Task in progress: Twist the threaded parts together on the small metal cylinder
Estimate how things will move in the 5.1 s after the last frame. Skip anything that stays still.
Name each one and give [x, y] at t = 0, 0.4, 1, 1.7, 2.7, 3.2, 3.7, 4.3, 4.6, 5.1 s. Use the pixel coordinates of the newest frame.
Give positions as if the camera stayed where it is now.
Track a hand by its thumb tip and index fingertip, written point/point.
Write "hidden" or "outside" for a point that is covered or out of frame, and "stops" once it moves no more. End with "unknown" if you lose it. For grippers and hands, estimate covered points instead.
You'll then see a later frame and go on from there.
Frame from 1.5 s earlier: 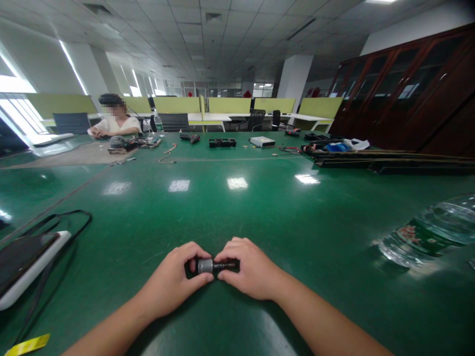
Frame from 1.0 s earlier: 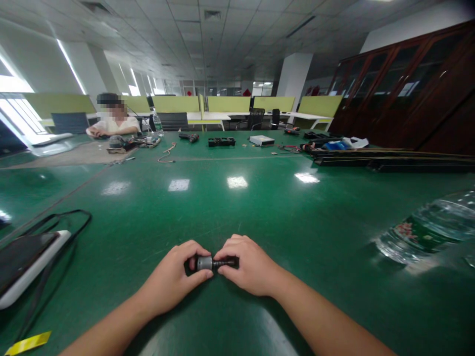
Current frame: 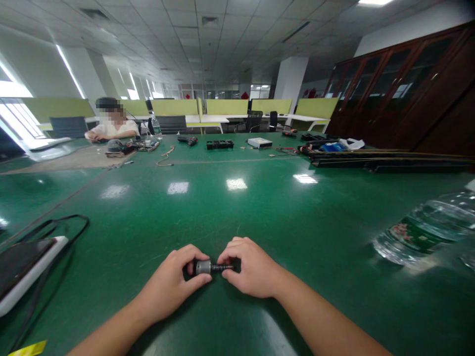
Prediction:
dark metal coil spring: [226, 267] [223, 261] [242, 252] [221, 258] [225, 258] [225, 259] [227, 260] [231, 258] [248, 247] [224, 257]
left hand: [208, 276]/[208, 266] [206, 269]/[208, 259] [206, 266]/[206, 255] [209, 267]/[208, 258] [210, 265]/[209, 260] [211, 267]/[211, 256] stops
right hand: [225, 274]/[219, 270] [223, 269]/[220, 265] [235, 260]/[232, 256] [226, 265]/[213, 248] [224, 265]/[217, 260] [218, 267]/[214, 261] [224, 265]/[218, 262] [230, 264]/[227, 260] [245, 256]/[242, 252] [227, 265]/[217, 253]

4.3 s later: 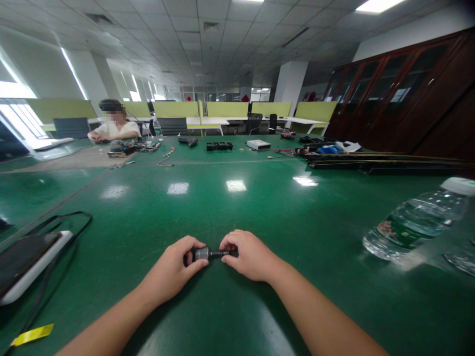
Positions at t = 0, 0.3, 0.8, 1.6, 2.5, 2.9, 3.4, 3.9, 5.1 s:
dark metal coil spring: [227, 253] [243, 243] [220, 252] [220, 249] [222, 252] [223, 252] [224, 253] [232, 252] [218, 250]
right hand: [225, 259]/[222, 254] [240, 251]/[237, 247] [223, 259]/[214, 248] [222, 255]/[214, 248] [218, 258]/[214, 255] [220, 257]/[216, 254] [222, 260]/[219, 255] [229, 257]/[226, 254] [227, 254]/[217, 241]

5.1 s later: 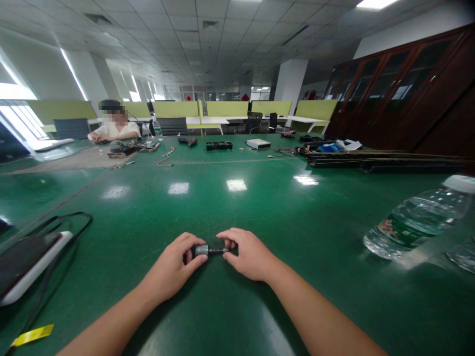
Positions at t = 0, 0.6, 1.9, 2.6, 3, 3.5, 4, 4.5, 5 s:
dark metal coil spring: [218, 250] [222, 251] [221, 251] [230, 251] [244, 244] [233, 252] [218, 251] stops
right hand: [227, 254]/[216, 240] [220, 257]/[216, 251] [217, 257]/[214, 253] [226, 257]/[224, 254] [241, 250]/[238, 248] [229, 258]/[221, 249] [225, 252]/[214, 236] [215, 254]/[215, 252] [214, 258]/[212, 252]

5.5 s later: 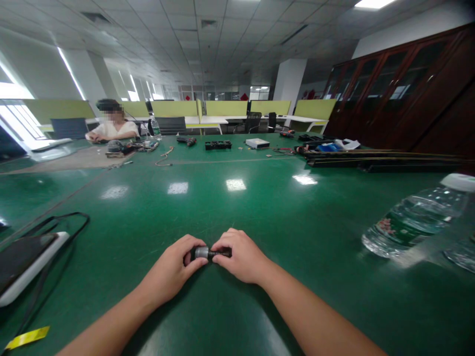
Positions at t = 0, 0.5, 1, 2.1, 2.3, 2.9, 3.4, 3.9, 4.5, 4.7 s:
dark metal coil spring: [220, 253] [220, 253] [221, 255] [218, 254] [218, 253] [221, 255] [220, 255] [222, 255] [237, 254] [243, 251]
right hand: [213, 259]/[210, 255] [215, 260]/[212, 255] [220, 259]/[217, 257] [225, 261]/[214, 245] [224, 261]/[213, 243] [218, 263]/[212, 254] [214, 261]/[211, 256] [218, 262]/[215, 258] [234, 260]/[231, 257] [240, 257]/[237, 254]

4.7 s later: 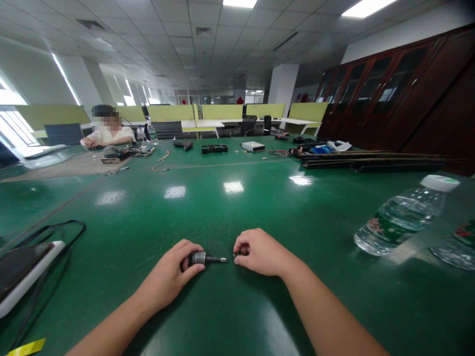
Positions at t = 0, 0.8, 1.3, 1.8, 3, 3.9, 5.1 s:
dark metal coil spring: [240, 254] [217, 260] [220, 259] [220, 259] [244, 251] [219, 260] [221, 259]
right hand: [238, 260]/[235, 257] [220, 266]/[209, 255] [217, 266]/[211, 259] [212, 265]/[210, 262] [240, 258]/[237, 255] [224, 265]/[211, 252] [216, 265]/[212, 263]

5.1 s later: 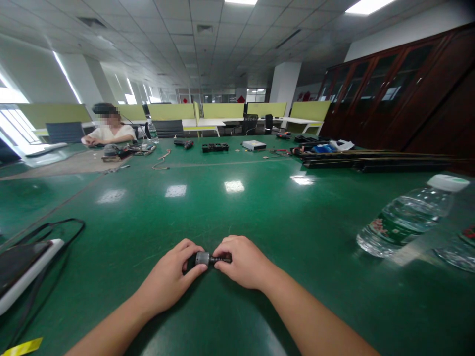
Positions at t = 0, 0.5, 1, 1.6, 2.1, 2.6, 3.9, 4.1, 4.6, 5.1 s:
dark metal coil spring: [221, 259] [222, 259] [232, 256] [239, 254] [219, 258] [220, 258] [221, 260] [221, 259] [223, 259] [227, 260]
right hand: [216, 265]/[212, 262] [220, 264]/[216, 263] [229, 263]/[224, 259] [234, 261]/[230, 258] [224, 265]/[210, 244] [220, 265]/[213, 259] [217, 265]/[213, 263] [219, 265]/[214, 263] [222, 266]/[217, 263] [224, 268]/[222, 263]

